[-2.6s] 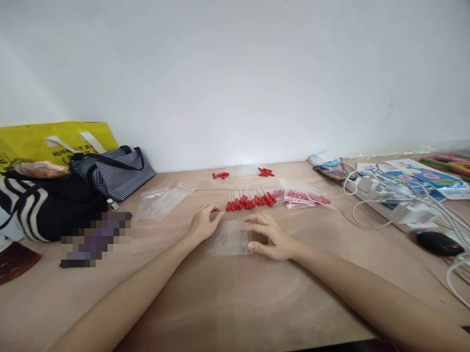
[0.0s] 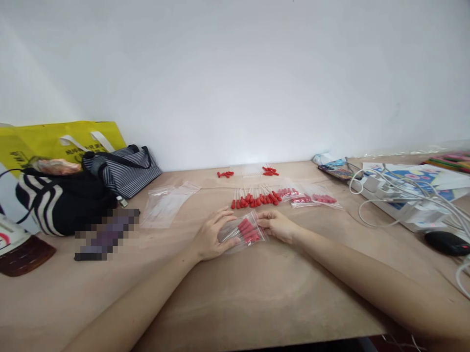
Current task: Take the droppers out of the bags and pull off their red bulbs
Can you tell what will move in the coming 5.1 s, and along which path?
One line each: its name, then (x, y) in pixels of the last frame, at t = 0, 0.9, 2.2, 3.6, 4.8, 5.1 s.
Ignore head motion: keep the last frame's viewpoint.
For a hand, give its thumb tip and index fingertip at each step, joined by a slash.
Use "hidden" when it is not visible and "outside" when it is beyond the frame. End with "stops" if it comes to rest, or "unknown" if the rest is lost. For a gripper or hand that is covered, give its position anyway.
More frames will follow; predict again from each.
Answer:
bunch of red-bulb droppers: hidden hidden hidden (250, 231) (256, 227) (261, 227)
left hand: (237, 238)/(238, 221) (254, 223)/(259, 226) (250, 222)/(253, 231) (240, 242)/(246, 222) (238, 241)/(245, 223) (237, 241)/(245, 227)
right hand: (253, 223)/(252, 221) (257, 231)/(256, 218) (259, 228)/(259, 233) (254, 248)/(249, 233) (255, 242)/(254, 230) (258, 241)/(258, 230)

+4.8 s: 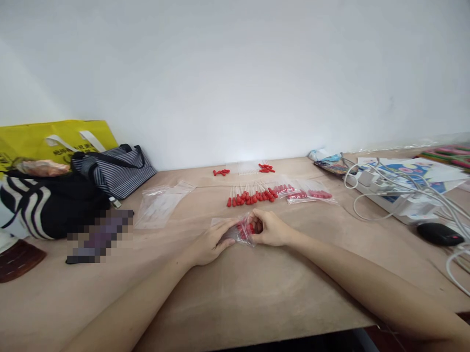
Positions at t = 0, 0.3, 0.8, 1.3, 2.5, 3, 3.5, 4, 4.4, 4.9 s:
bunch of red-bulb droppers: (252, 225) (257, 225) (259, 224) (265, 225) (253, 218) (218, 200) (223, 200) stops
left hand: (234, 239)/(241, 221) (233, 239)/(241, 224) (232, 239)/(240, 226) (232, 239)/(240, 226) (247, 207)/(252, 213) (225, 191)/(226, 197) (229, 191)/(227, 193) (222, 199)/(218, 202) (229, 223)/(231, 217) (235, 242)/(237, 219)
right hand: (251, 239)/(250, 227) (254, 239)/(254, 227) (256, 237)/(254, 230) (263, 239)/(260, 231) (251, 223)/(249, 218) (260, 218)/(255, 215) (261, 220)/(255, 218) (261, 223)/(254, 222) (254, 225)/(248, 224) (247, 234)/(249, 227)

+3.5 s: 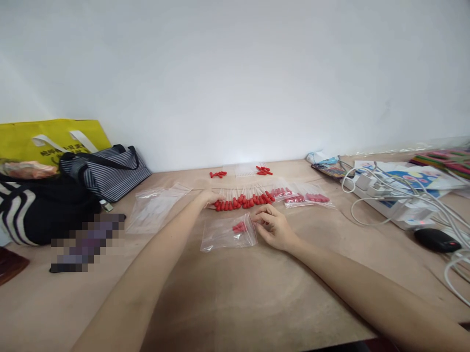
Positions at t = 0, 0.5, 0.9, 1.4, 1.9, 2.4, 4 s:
pair of red-bulb droppers: (237, 229) (237, 229) (237, 229) (238, 233) (251, 229) (280, 201) hidden
left hand: (225, 195)/(224, 196) (218, 202)/(214, 205) (225, 229)/(227, 222) (230, 249)/(233, 224) (229, 248)/(234, 225) (228, 248)/(235, 229) unknown
right hand: (258, 225)/(252, 224) (257, 229)/(251, 228) (250, 231)/(245, 229) (243, 239)/(246, 232) (248, 238)/(249, 232) (281, 205)/(282, 200) (260, 229)/(249, 221)

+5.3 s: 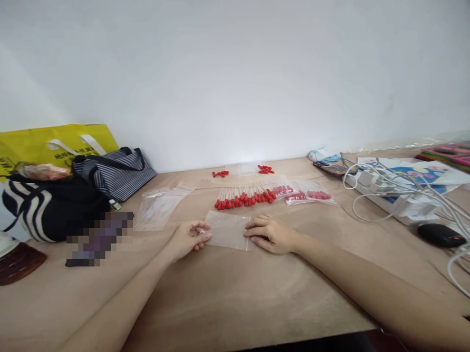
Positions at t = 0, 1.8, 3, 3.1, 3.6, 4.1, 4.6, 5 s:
clear zip bag: (228, 231) (164, 213) stops
clear zip bag: (282, 189) (286, 191) (237, 240) stops
left hand: (215, 236)/(210, 229) (222, 224)/(224, 214) (231, 235)/(233, 227) (230, 233)/(232, 226) (248, 235)/(250, 228) (247, 230)/(255, 229) (250, 233)/(248, 237) (249, 233)/(244, 240)
right hand: (254, 241)/(243, 238) (294, 179)/(295, 182) (252, 217)/(254, 218) (258, 221)/(259, 220) (260, 237)/(257, 238) (256, 236)/(253, 237) (259, 233)/(261, 240) (255, 235)/(259, 243)

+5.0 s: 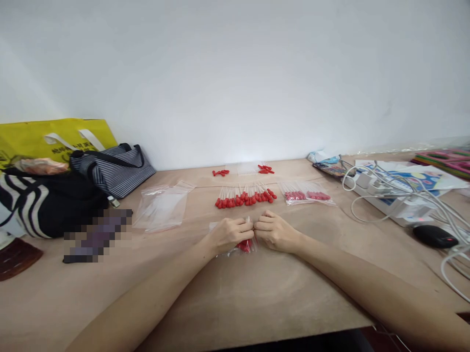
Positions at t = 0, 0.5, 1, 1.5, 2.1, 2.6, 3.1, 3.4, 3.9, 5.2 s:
bunch of red-bulb droppers: hidden (242, 233) (241, 232) (241, 231) (243, 233) (244, 232) (244, 233) (246, 232) (249, 231) (263, 219)
left hand: (249, 232)/(245, 239) (238, 243)/(245, 223) (239, 246)/(246, 225) (238, 244)/(243, 222) (239, 247)/(244, 225) (238, 246)/(243, 226) (238, 244)/(243, 226) (237, 243)/(242, 224) (238, 242)/(243, 225) (236, 240)/(240, 223)
right hand: (256, 233)/(259, 242) (258, 233)/(254, 234) (251, 248)/(246, 225) (247, 252)/(248, 230) (251, 242)/(247, 232) (252, 231)/(252, 229) (251, 235)/(241, 231) (254, 230)/(248, 229) (255, 231)/(247, 231) (267, 223)/(265, 215)

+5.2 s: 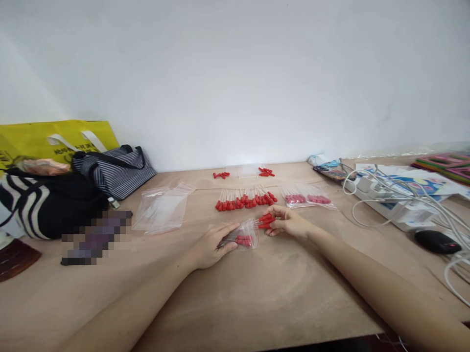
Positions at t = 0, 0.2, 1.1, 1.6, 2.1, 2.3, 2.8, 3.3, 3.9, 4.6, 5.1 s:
bunch of red-bulb droppers: (264, 222) (266, 224) (251, 209) (204, 206) (207, 205) (208, 205) (208, 205) (212, 206) stops
left hand: (236, 243)/(240, 226) (236, 244)/(240, 227) (258, 211)/(261, 216) (218, 198)/(211, 204) unknown
right hand: (267, 226)/(265, 218) (264, 222)/(266, 219) (261, 230)/(253, 230) (262, 228)/(254, 216) (262, 232)/(254, 225) (262, 232)/(254, 227) (262, 231)/(253, 226) (262, 231)/(255, 227) (263, 232)/(256, 230) (261, 234)/(260, 231) (250, 254)/(247, 241)

